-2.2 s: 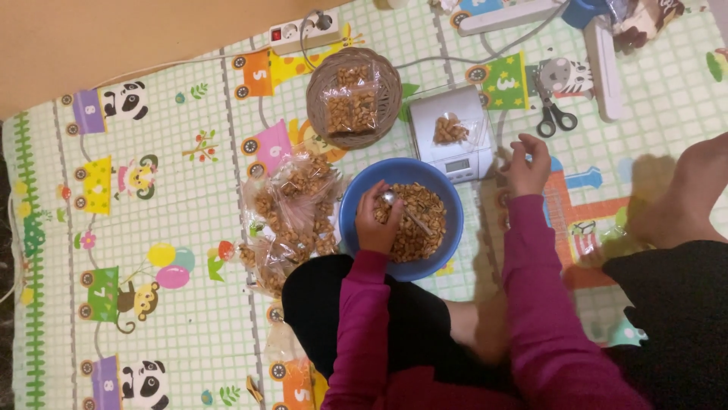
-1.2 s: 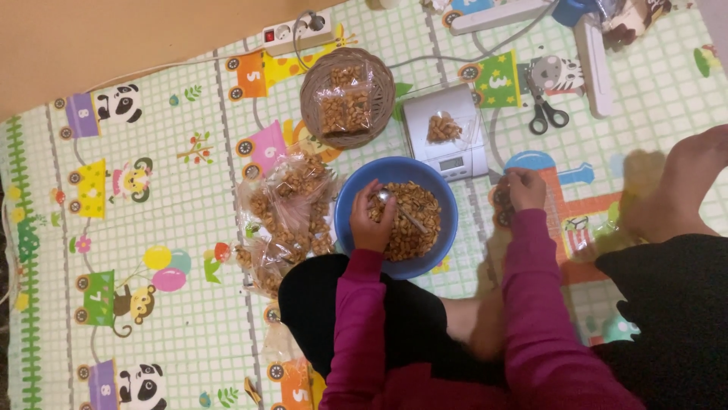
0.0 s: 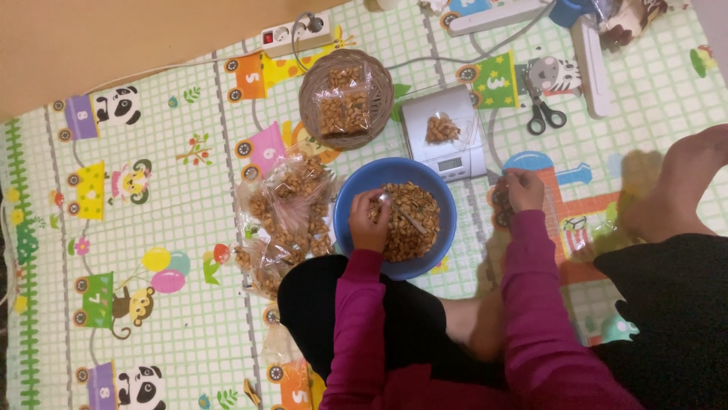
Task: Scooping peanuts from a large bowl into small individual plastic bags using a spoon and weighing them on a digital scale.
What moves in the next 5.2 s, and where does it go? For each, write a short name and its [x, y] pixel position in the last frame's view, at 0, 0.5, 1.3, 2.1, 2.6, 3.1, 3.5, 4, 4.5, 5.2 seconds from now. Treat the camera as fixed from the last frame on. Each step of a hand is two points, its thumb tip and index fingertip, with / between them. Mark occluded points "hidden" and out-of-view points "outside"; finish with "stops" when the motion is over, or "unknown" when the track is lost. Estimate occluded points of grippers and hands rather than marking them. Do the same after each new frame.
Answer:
small clear plastic bag of peanuts: [445, 130] [445, 130] [447, 133] [402, 201] [400, 197] [400, 198] [400, 200] [403, 203] [405, 206] [410, 211]
left hand: [385, 199]/[383, 189] [377, 196]/[386, 202] [386, 201]/[377, 186] [415, 210]/[406, 198] [404, 201]/[404, 196] [402, 200]/[404, 197] [410, 205]/[408, 200] [406, 207]/[404, 201] [409, 207]/[407, 203] [411, 211]/[411, 205]
right hand: [508, 175]/[508, 172] [502, 175]/[502, 178] [472, 140]/[472, 139] [424, 180]/[419, 179] [413, 204]/[413, 197] [418, 202]/[415, 194] [412, 206]/[414, 201] [419, 198]/[419, 194] stops

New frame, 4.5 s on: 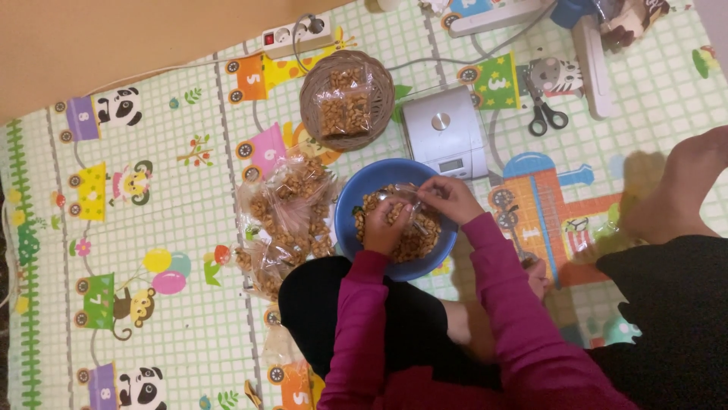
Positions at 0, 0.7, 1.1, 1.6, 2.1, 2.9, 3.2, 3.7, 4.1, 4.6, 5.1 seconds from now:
left hand: [411, 207]/[408, 202] [412, 211]/[412, 204] [405, 203]/[406, 201] [401, 201]/[401, 204] [393, 198]/[399, 206] [401, 203]/[406, 208] [399, 203]/[406, 211] [401, 204]/[407, 210] [405, 207]/[410, 211] stops
right hand: [419, 196]/[419, 192] [417, 196]/[415, 196] [415, 197]/[412, 195] [405, 199]/[404, 199] [404, 198]/[400, 199] [413, 200]/[412, 206] stops

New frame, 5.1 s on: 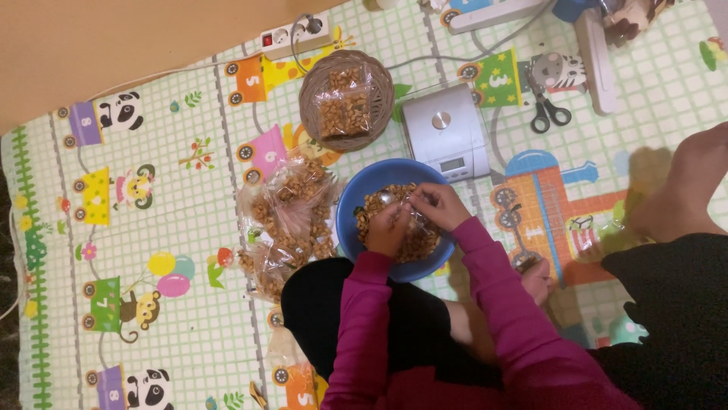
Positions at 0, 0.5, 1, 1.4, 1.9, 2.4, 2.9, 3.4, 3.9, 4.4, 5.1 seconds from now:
small clear plastic bag of peanuts: [413, 215] [413, 215] [414, 215] [415, 217] [414, 214] [403, 198] [402, 187] [389, 188] [403, 186] stops
left hand: [408, 209]/[413, 212] [407, 209]/[413, 210] [410, 210]/[415, 212] [413, 212]/[415, 214] [411, 209]/[416, 210] [399, 202]/[399, 197] [397, 198]/[385, 185] [394, 198]/[397, 187] [411, 204]/[394, 192] [408, 205]/[401, 205] [409, 203]/[404, 193]
right hand: [411, 200]/[412, 205] [410, 199]/[410, 204] [414, 201]/[411, 204] [413, 199]/[411, 203] [414, 196]/[412, 196] [418, 190]/[416, 183] [411, 202]/[415, 196] [410, 200]/[409, 188] [408, 206]/[411, 202] [407, 205]/[415, 209] [410, 199]/[413, 203]

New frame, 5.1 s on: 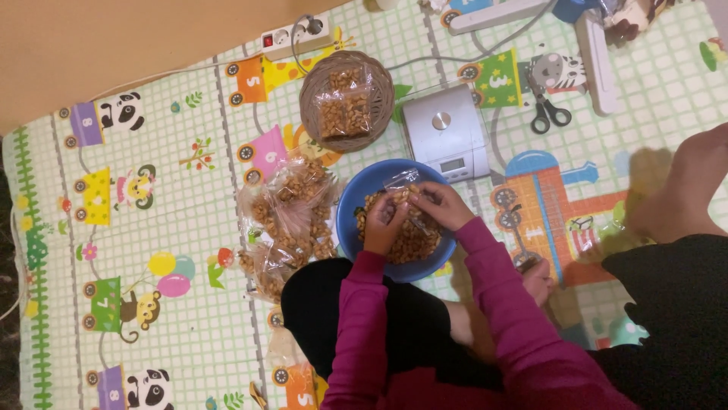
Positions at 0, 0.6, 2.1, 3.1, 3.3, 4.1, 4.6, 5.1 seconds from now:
right hand: [411, 199]/[413, 203] [409, 204]/[418, 206] [415, 200]/[414, 197] [414, 198]/[416, 192] [410, 205]/[413, 187] [408, 210]/[413, 203] stops

